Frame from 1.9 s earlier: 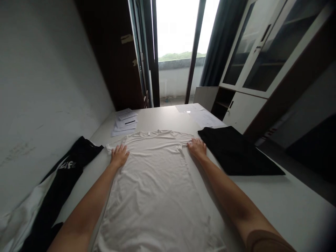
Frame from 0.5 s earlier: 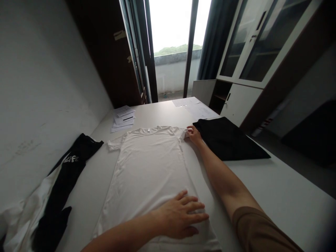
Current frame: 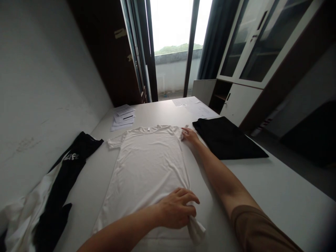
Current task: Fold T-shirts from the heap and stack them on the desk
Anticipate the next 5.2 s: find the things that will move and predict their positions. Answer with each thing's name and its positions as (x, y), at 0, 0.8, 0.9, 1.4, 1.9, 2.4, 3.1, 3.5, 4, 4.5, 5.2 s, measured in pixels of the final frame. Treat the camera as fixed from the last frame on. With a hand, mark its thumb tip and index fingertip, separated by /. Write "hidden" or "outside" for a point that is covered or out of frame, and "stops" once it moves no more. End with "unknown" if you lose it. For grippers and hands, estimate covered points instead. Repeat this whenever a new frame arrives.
white T-shirt: (151, 178) (149, 177) (149, 177) (150, 178) (149, 177) (149, 177) (149, 178) (145, 178) stops
left hand: (188, 218)/(192, 217) (178, 209)/(188, 213) (180, 209)/(190, 213) (186, 213)/(193, 217) (183, 206)/(190, 213) (187, 209)/(193, 211) (187, 210)/(192, 213) (172, 215)/(177, 217) (151, 218)/(153, 219) (149, 221)/(149, 219) (158, 216)/(155, 215)
right hand: (183, 133)/(182, 129) (185, 130)/(184, 128) (182, 133)/(182, 129) (185, 132)/(187, 135) (183, 135)/(186, 129) (184, 135)/(184, 132) (182, 131)/(182, 129) (172, 127)/(172, 122) (147, 128)/(147, 123) (140, 132)/(140, 128) (143, 134)/(147, 131)

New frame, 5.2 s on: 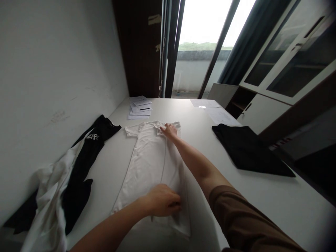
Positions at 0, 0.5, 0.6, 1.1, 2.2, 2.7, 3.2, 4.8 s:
white T-shirt: (156, 169) (155, 168) (155, 169) (155, 169) (157, 167) (158, 170) (157, 161) (159, 165)
left hand: (178, 210)/(174, 207) (178, 207)/(175, 205) (178, 207)/(175, 205) (180, 207)/(178, 205) (184, 221)/(190, 194) (140, 169)/(142, 157) (161, 200)/(165, 194) (140, 168)/(140, 167)
right hand: (161, 127)/(165, 126) (160, 124)/(161, 125) (159, 123)/(160, 124) (167, 126)/(166, 127) (170, 129)/(170, 125) (169, 128)/(170, 124) (162, 126)/(163, 125) (152, 118)/(154, 118)

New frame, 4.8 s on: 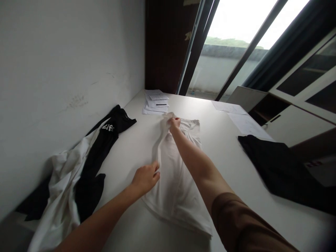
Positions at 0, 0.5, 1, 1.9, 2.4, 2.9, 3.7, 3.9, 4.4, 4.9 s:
white T-shirt: (176, 172) (185, 171) (188, 170) (187, 170) (187, 168) (186, 170) (188, 172) (189, 171) stops
left hand: (158, 173)/(157, 172) (172, 193)/(168, 192) (181, 213)/(183, 210) (181, 222)/(183, 217) (177, 234)/(192, 209) (155, 194)/(175, 193) (163, 195)/(175, 193) (162, 200)/(176, 192) (171, 185)/(179, 181) (175, 189)/(177, 184)
right hand: (172, 116)/(173, 117) (190, 118)/(190, 118) (201, 123)/(201, 124) (199, 127)/(197, 121) (195, 134)/(194, 130) (201, 152)/(195, 148) (198, 232)/(190, 214) (205, 220)/(194, 209) (215, 202)/(209, 205) (214, 207)/(209, 212)

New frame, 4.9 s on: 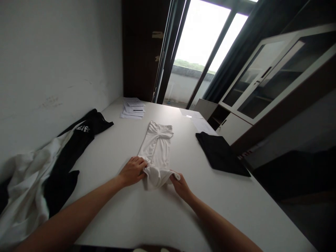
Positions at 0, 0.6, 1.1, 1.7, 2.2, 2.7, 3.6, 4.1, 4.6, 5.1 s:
white T-shirt: (157, 155) (159, 154) (159, 155) (160, 152) (161, 153) (166, 185) (156, 161) (156, 163) (156, 161) (156, 155)
left hand: (145, 172)/(148, 168) (144, 169)/(144, 169) (145, 166)/(147, 168) (147, 172)/(155, 167) (147, 166)/(142, 175) unknown
right hand: (169, 174)/(169, 182) (172, 173)/(171, 181) (172, 172)/(170, 179) (174, 170)/(169, 176) (174, 172)/(172, 181) (186, 205)/(183, 214) (165, 139)/(165, 141) (168, 139)/(168, 137) (161, 148)/(160, 142) (165, 147)/(162, 143)

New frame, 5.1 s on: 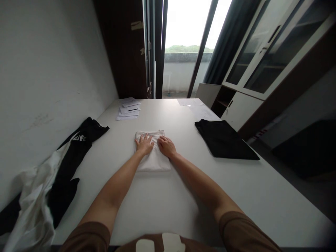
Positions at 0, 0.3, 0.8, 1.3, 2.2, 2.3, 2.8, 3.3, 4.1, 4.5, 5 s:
left hand: (153, 142)/(152, 136) (154, 144)/(154, 140) (145, 145)/(143, 140) (142, 146)/(142, 141) (143, 146)/(142, 142) (143, 146)/(142, 142) (143, 147)/(142, 142) (143, 147)/(142, 142) (144, 146)/(144, 140) (153, 153)/(151, 144) (161, 167)/(162, 156)
right hand: (160, 142)/(157, 140) (157, 144)/(158, 137) (162, 140)/(164, 137) (163, 141)/(164, 141) (163, 139)/(162, 139) (163, 139)/(162, 139) (164, 138)/(163, 138) (163, 140)/(163, 141) (161, 140)/(159, 136) stops

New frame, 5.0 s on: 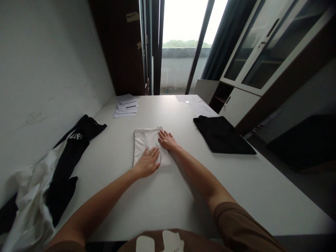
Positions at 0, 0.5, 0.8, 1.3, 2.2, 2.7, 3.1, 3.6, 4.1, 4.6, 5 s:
left hand: (160, 164)/(161, 152) (165, 180)/(173, 171) (156, 163)/(156, 152) (151, 157)/(150, 146) (143, 151)/(140, 142) (144, 153)/(144, 143) (142, 152)/(142, 143) (146, 161)/(144, 163) (146, 163)/(142, 162) (145, 157)/(147, 148) (144, 154)/(145, 145)
right hand: (159, 139)/(159, 132) (156, 143)/(154, 138) (158, 143)/(157, 136) (153, 147)/(153, 140) (144, 165)/(145, 150) (147, 160)/(145, 150) (154, 160)/(156, 158) (159, 159)/(162, 162) (153, 155)/(157, 155) (152, 150)/(150, 143) (152, 151)/(150, 143)

